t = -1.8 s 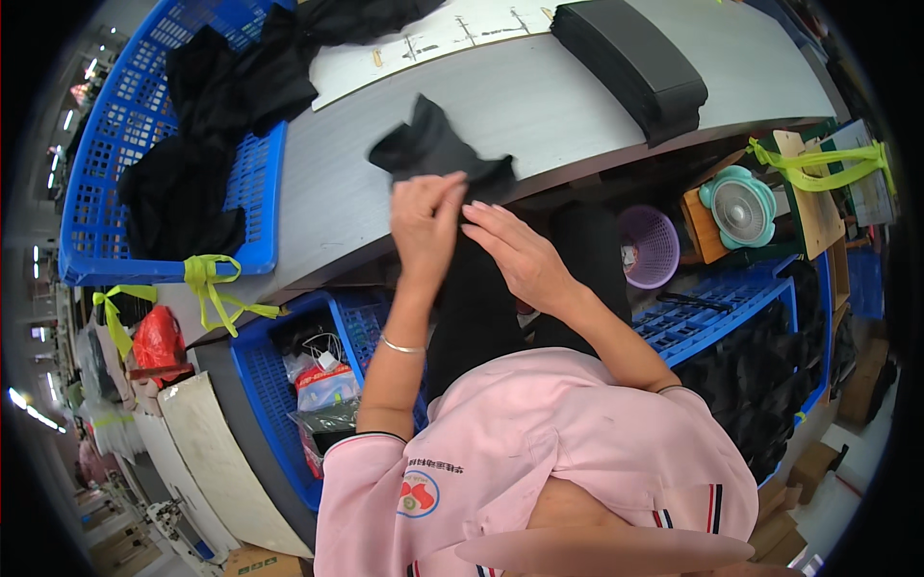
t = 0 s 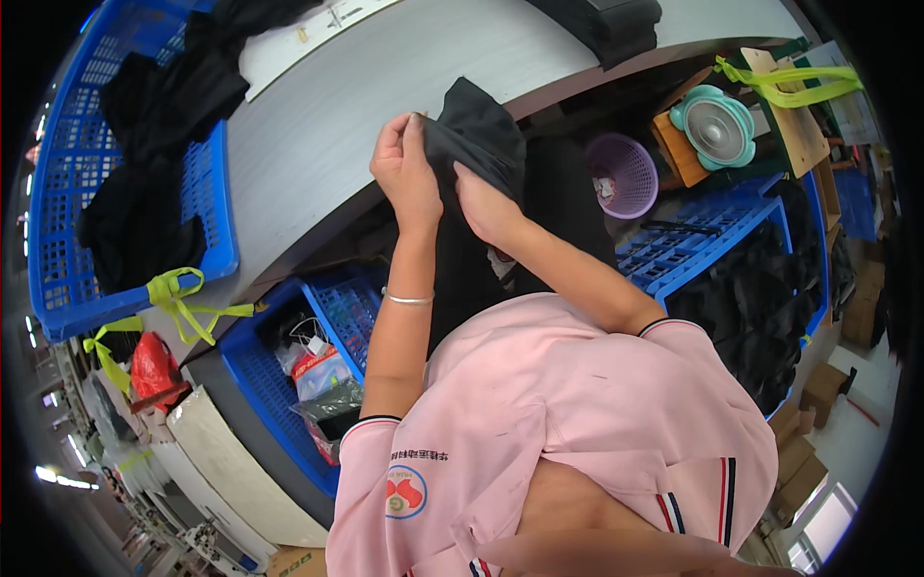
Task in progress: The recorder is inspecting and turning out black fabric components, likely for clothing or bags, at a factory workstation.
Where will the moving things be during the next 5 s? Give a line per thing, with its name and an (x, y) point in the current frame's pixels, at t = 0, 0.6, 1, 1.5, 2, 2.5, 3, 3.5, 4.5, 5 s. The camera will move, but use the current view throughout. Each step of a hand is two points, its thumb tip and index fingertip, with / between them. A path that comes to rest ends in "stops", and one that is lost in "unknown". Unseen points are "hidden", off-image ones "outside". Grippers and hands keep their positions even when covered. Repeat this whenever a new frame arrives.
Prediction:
black fabric pouch with loop: (476, 141) (483, 176) (460, 247) (513, 279) (473, 262) (424, 241) (430, 204) (379, 185) (376, 108) (401, 93)
left hand: (415, 126)/(425, 124) (452, 158)/(452, 156) (390, 182)/(411, 180) unknown
right hand: (448, 151)/(437, 137) (485, 190)/(502, 134) (488, 200)/(465, 195) (428, 248)/(432, 260) (486, 180)/(486, 180) (480, 182)/(483, 195) (478, 171)/(482, 136) (478, 159)/(481, 159) (448, 32)/(436, 23) (444, 125)/(441, 117)

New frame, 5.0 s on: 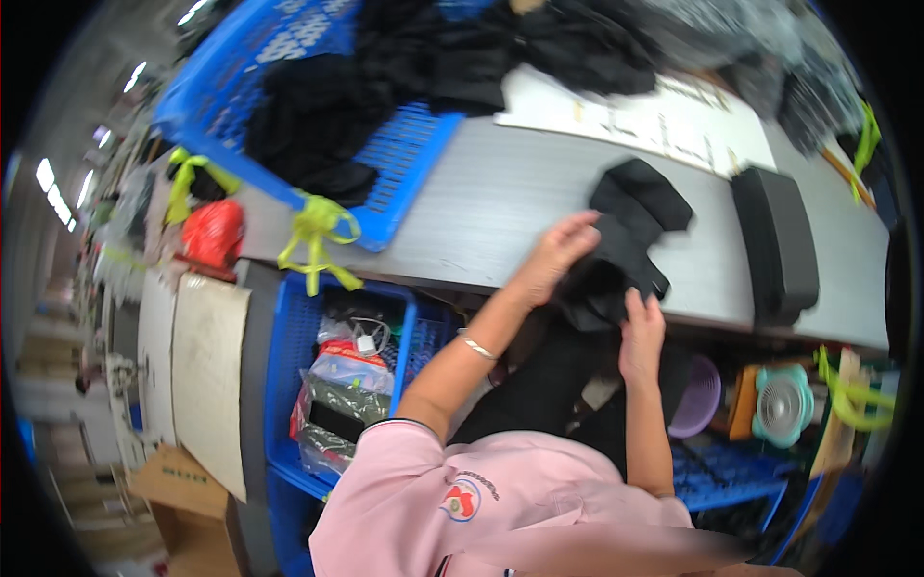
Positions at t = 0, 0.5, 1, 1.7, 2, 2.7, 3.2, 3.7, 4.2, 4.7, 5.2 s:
black fabric pouch with loop: (624, 242) (633, 241) (627, 248) (613, 226) (612, 222) (636, 232) (636, 232) (636, 232) (636, 232) (638, 232) (674, 314)
dark gray insert panel: (787, 238) (787, 238) (787, 238) (787, 238) (787, 238) (787, 238) (774, 249) (652, 376) (638, 368) (623, 355) hidden
left hand: (590, 237)/(594, 223) (610, 235)/(627, 236) (614, 263)/(609, 254) (586, 273)/(577, 250) (569, 260)/(571, 228) (586, 251)/(578, 227) (614, 331)/(620, 319) (636, 371)/(661, 390) (647, 384)/(651, 367) (584, 282)/(599, 242) (627, 393)/(664, 371)
right hand: (631, 292)/(630, 280) (677, 281)/(671, 260) (657, 287)/(663, 280) (641, 277)/(647, 271) (652, 289)/(659, 279) (765, 261)/(788, 254) (746, 302)/(751, 311) (631, 431)/(633, 432) (631, 420)/(642, 396) (630, 385)/(639, 354) (652, 330)/(654, 309)

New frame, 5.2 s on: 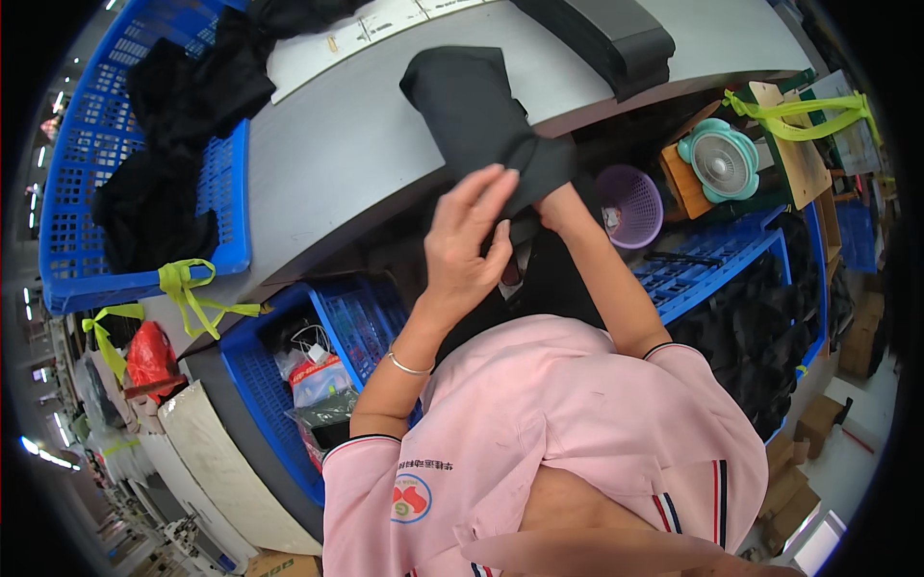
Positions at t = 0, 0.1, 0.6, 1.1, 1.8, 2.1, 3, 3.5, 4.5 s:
black fabric pouch with loop: (479, 127) (495, 129) (504, 134) (503, 134) (445, 110) (472, 100) (414, 190) (425, 246) (475, 242)
left hand: (507, 230)/(514, 183) (504, 237)/(482, 177) (500, 222)/(505, 172) (504, 228)/(497, 185) (441, 213)/(442, 198) (461, 213)/(463, 205) (412, 223)/(420, 207) (423, 240)/(439, 231) (447, 221)/(453, 204)
right hand: (506, 162)/(497, 145) (521, 143)/(511, 135) (541, 156)/(528, 140) (539, 148)/(517, 143) (458, 172)/(454, 157) (456, 204)/(452, 178) (471, 267)/(471, 275) (503, 207)/(496, 207) (520, 231)/(514, 225)

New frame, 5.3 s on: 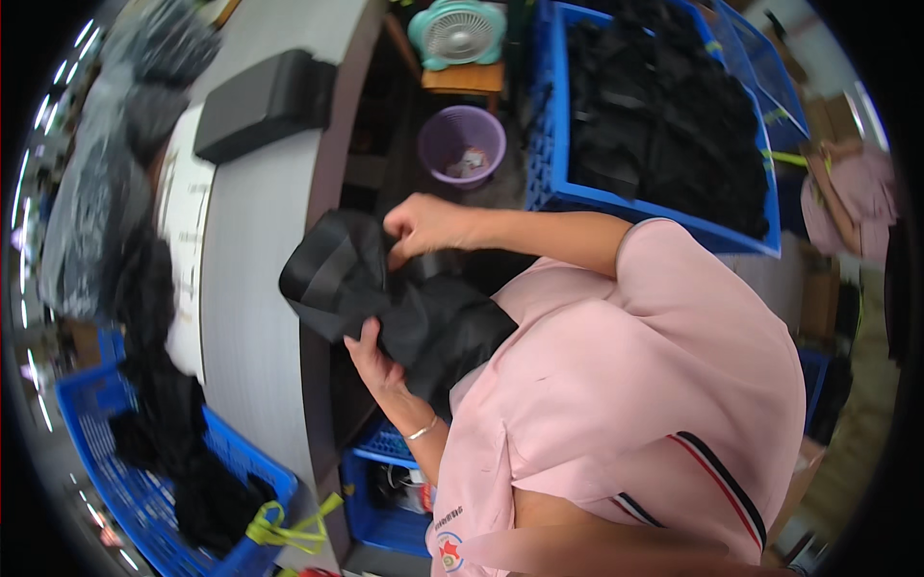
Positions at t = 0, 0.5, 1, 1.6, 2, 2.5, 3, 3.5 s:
black fabric pouch with loop: (393, 306) (458, 241) (474, 193) hidden hidden hidden hidden hidden
black fabric pouch with loop: hidden hidden hidden hidden (149, 274) (149, 274) (169, 258) (253, 330)
crumpled black fabric piece: hidden hidden hidden hidden (134, 326) (134, 326) (154, 311) (199, 354)
left hand: (374, 313)/(362, 289) (419, 244)/(416, 229) (440, 221)/(409, 203) (427, 279)/(423, 271) (367, 299)/(363, 290) (176, 297)/(145, 311) (182, 256)/(161, 267) (251, 339)/(225, 323)
right hand: (391, 266)/(407, 250) (482, 211)/(467, 209) (507, 158)/(496, 154) (737, 156)/(740, 157) (520, 148)/(514, 144) (421, 214)/(418, 211) (431, 210)/(426, 207) (414, 222)/(413, 216)

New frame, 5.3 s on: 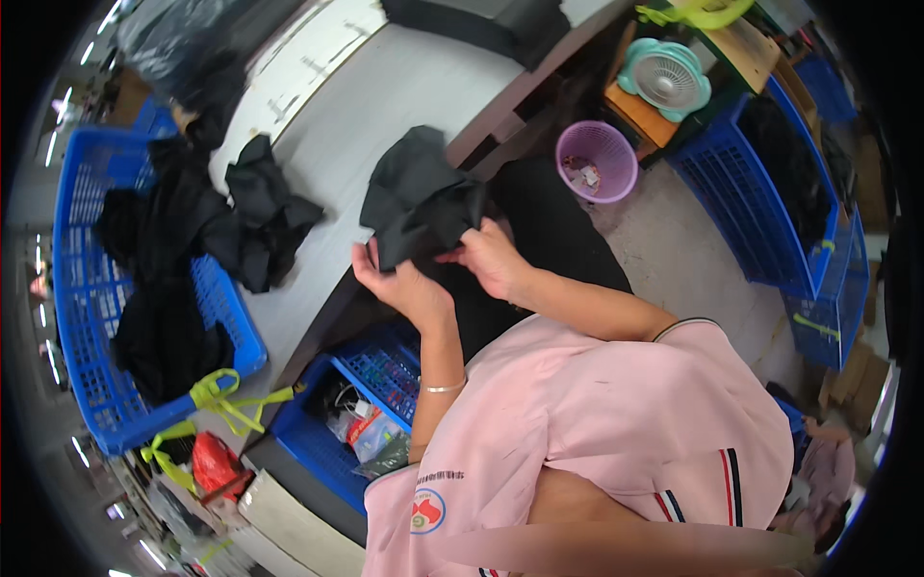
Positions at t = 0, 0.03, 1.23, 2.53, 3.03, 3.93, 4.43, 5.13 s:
black fabric pouch with loop: (419, 199) (421, 200) (535, 203) (485, 249) (513, 294) (455, 289) (458, 279) (405, 258)
left hand: (399, 242)/(358, 243) (405, 243)/(372, 240) (575, 294)/(588, 280) (458, 207)/(460, 201) (454, 250)/(472, 251) (440, 226)/(451, 204) (432, 258)/(446, 234) (375, 239)/(385, 219)
right hand: (445, 220)/(437, 216) (445, 221)/(436, 215) (492, 168)/(489, 168) (481, 210)/(474, 188) (448, 214)/(450, 228) (501, 220)/(507, 215) (477, 161)/(473, 178) (483, 224)/(490, 213)

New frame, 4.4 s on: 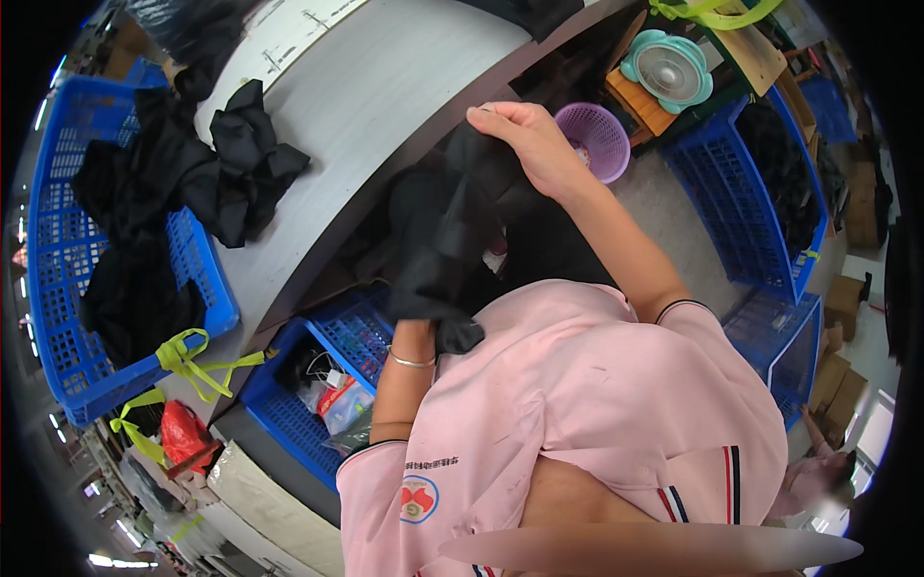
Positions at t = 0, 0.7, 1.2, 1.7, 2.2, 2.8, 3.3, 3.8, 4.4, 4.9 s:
black fabric pouch with loop: (448, 238) (390, 211) (340, 104) (346, 94) (344, 89) (339, 104) (341, 85) stops
dark gray insert panel: outside outside outside outside outside outside outside outside (448, 103) (436, 171)
left hand: (420, 216)/(436, 194) (361, 194)/(373, 175) (374, 185)/(374, 169) (347, 135)/(352, 124) (380, 133)/(367, 113) (295, 149)/(289, 145) (334, 150)/(304, 143) (311, 158)/(306, 143) (416, 164)/(409, 129) (434, 197)/(461, 153)
right hand: (479, 115)/(472, 133) (481, 180)/(488, 169) (410, 45)/(408, 24) (383, 130)/(391, 127) (383, 141)/(387, 133) (378, 116)/(373, 111) (407, 98)/(409, 63) outside (483, 110)/(489, 105) (519, 234)/(516, 234)

